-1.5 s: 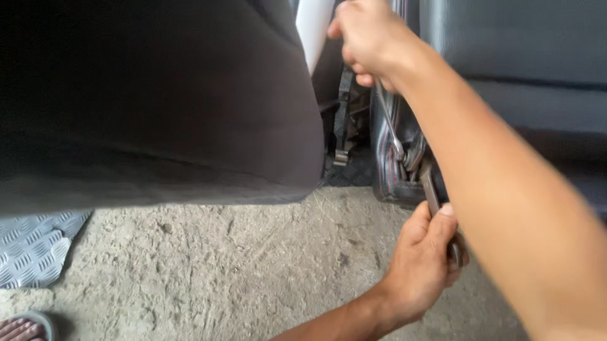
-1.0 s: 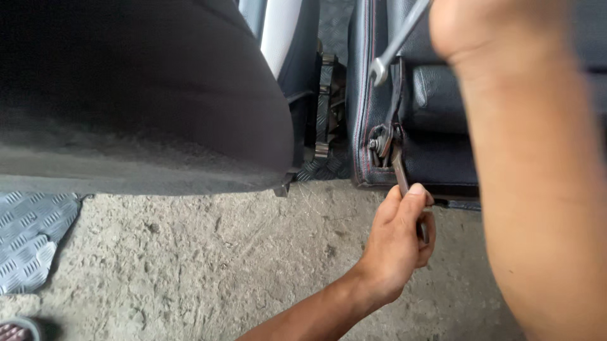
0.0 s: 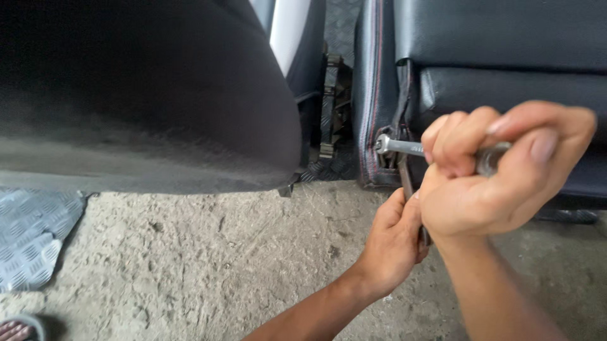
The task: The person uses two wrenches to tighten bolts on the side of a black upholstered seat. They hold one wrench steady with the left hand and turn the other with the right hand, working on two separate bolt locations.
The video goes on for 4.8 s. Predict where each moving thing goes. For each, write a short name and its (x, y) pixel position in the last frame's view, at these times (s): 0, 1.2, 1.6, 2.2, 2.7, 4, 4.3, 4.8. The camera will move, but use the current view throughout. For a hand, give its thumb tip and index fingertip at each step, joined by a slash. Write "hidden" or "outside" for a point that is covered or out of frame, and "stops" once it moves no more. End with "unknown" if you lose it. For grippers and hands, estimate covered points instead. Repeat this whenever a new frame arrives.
silver combination wrench: (425, 151) (362, 88) (404, 11) (424, 150) (411, 127) (384, 23) (428, 82) (411, 159)
left hand: (419, 192)/(431, 206) (424, 199)/(436, 211) (420, 187)/(423, 207) (421, 186)/(431, 202) (428, 194)/(432, 214) (422, 188)/(428, 206) (422, 184)/(428, 204) (423, 188)/(440, 196)
right hand: (548, 134)/(495, 128) (330, 17)/(330, 40) outside (509, 159)/(493, 139) (489, 117)/(437, 115) outside outside/(489, 32) (497, 190)/(471, 178)

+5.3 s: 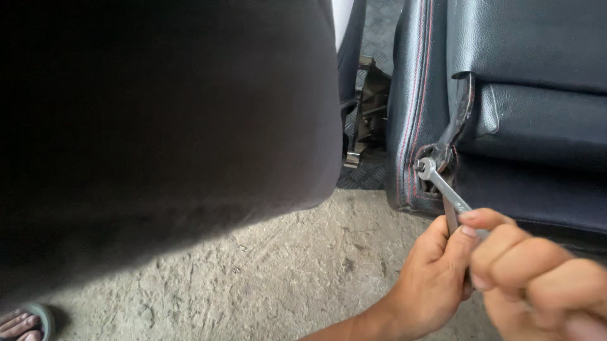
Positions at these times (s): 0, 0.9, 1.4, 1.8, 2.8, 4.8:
silver combination wrench: (460, 206) (403, 112) (442, 122) (477, 199) (420, 197) (403, 86)
dark rusty wrench: (452, 221) (441, 219) (446, 227) (442, 223) (437, 198) (442, 215)
left hand: (467, 227)/(480, 236) (457, 223)/(469, 239) (463, 231)/(474, 249) (459, 226)/(468, 243) (459, 223)/(461, 238) (457, 217)/(460, 240)
right hand: (570, 302)/(536, 306) (384, 22)/(382, 43) (559, 62)/(513, 107) outside/(558, 246) (392, 263)/(423, 233) (378, 9)/(382, 17)

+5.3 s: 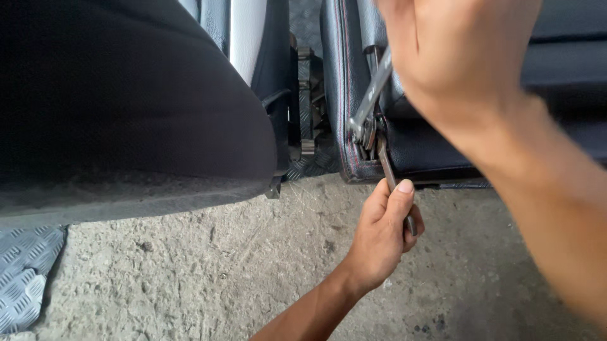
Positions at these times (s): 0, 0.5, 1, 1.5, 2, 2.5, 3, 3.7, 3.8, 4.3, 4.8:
silver combination wrench: (358, 79) (400, 110) (398, 129) (393, 131) (390, 78) (319, 76) (352, 38) (383, 113) (389, 121) (390, 150) (384, 165)
dark rusty wrench: (393, 182) (390, 180) (392, 184) (393, 184) (392, 185) (381, 176) (379, 173) (384, 173) (385, 175) (389, 181) (393, 184)
left hand: (406, 182)/(411, 202) (417, 194)/(412, 193) (411, 201)/(406, 194) (414, 203)/(408, 194) (413, 201)/(407, 193) (401, 190)/(401, 187) (396, 189)/(397, 187) (404, 187)/(403, 182) (404, 188)/(402, 184) (408, 194)/(407, 191) (408, 202)/(405, 186)

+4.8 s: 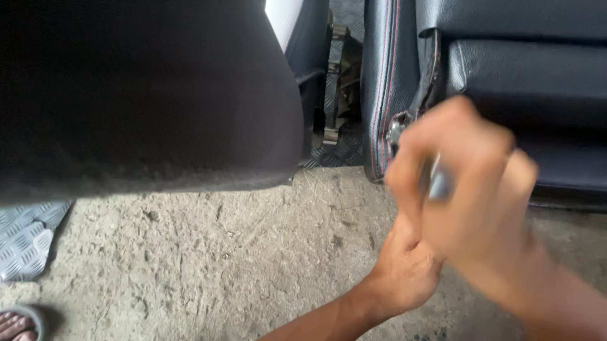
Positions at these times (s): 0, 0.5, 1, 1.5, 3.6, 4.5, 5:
silver combination wrench: (429, 170) (409, 96) (369, 69) (424, 81) outside (464, 152) (401, 170)
dark rusty wrench: (426, 190) (430, 194) (427, 192) (424, 191) (432, 189) (427, 187) (421, 155)
left hand: (444, 214)/(442, 195) (458, 221)/(450, 209) (456, 222)/(447, 208) (450, 216)/(445, 205) (458, 216)/(448, 206) (455, 212)/(445, 200) (460, 249)/(448, 191)
right hand: (427, 125)/(465, 118) (421, 27)/(437, 40) (338, 14)/(355, 45) (486, 18)/(471, 43) outside (502, 173)/(523, 164) (385, 217)/(400, 212)

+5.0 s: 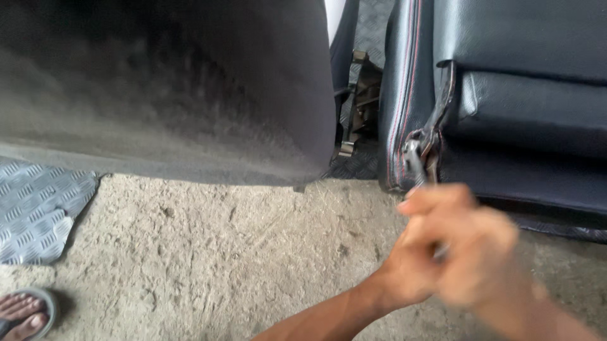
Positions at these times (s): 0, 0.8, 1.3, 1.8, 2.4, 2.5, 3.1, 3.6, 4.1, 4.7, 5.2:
silver combination wrench: (419, 182) (466, 147) (456, 165) (453, 109) (383, 95) (388, 99) (464, 128) (439, 181) (427, 176) (439, 111) (374, 93)
dark rusty wrench: (433, 172) (432, 197) (431, 203) (429, 202) (426, 197) (425, 195) (426, 197) (427, 203) (424, 203) (422, 203) (422, 208)
left hand: (468, 263)/(458, 207) (458, 225)/(450, 214) (455, 228)/(448, 218) (452, 229)/(446, 219) (447, 226)/(442, 216) (446, 225)/(440, 214) (448, 225)/(443, 215) (446, 224)/(445, 214) (446, 236)/(439, 223) (444, 234)/(439, 222) (445, 240)/(439, 229)
right hand: (402, 224)/(417, 219) (539, 168)/(553, 147) (521, 197)/(525, 166) (483, 66)/(477, 57) outside/(355, 7) outside (534, 63)/(523, 57) (453, 239)/(475, 202) (394, 246)/(426, 221) (471, 43)/(455, 42) (347, 26)/(355, 46)

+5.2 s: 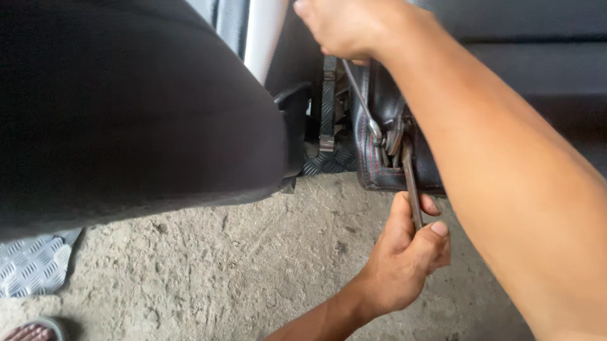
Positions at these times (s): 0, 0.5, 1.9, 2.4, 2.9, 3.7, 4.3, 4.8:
silver combination wrench: (352, 78) (376, 54) (413, 119) (350, 78) (375, 92) (447, 133) (425, 149) (365, 79)
left hand: (440, 226)/(433, 214) (433, 210)/(427, 201) (445, 219)/(436, 206) (445, 224)/(436, 211) (441, 217)/(434, 205) (440, 214)/(434, 205) (443, 212)/(439, 191) (442, 215)/(435, 205)
right hand: (312, 10)/(325, 30) outside/(398, 4) (432, 91)/(447, 77) (311, 31)/(320, 42) unknown

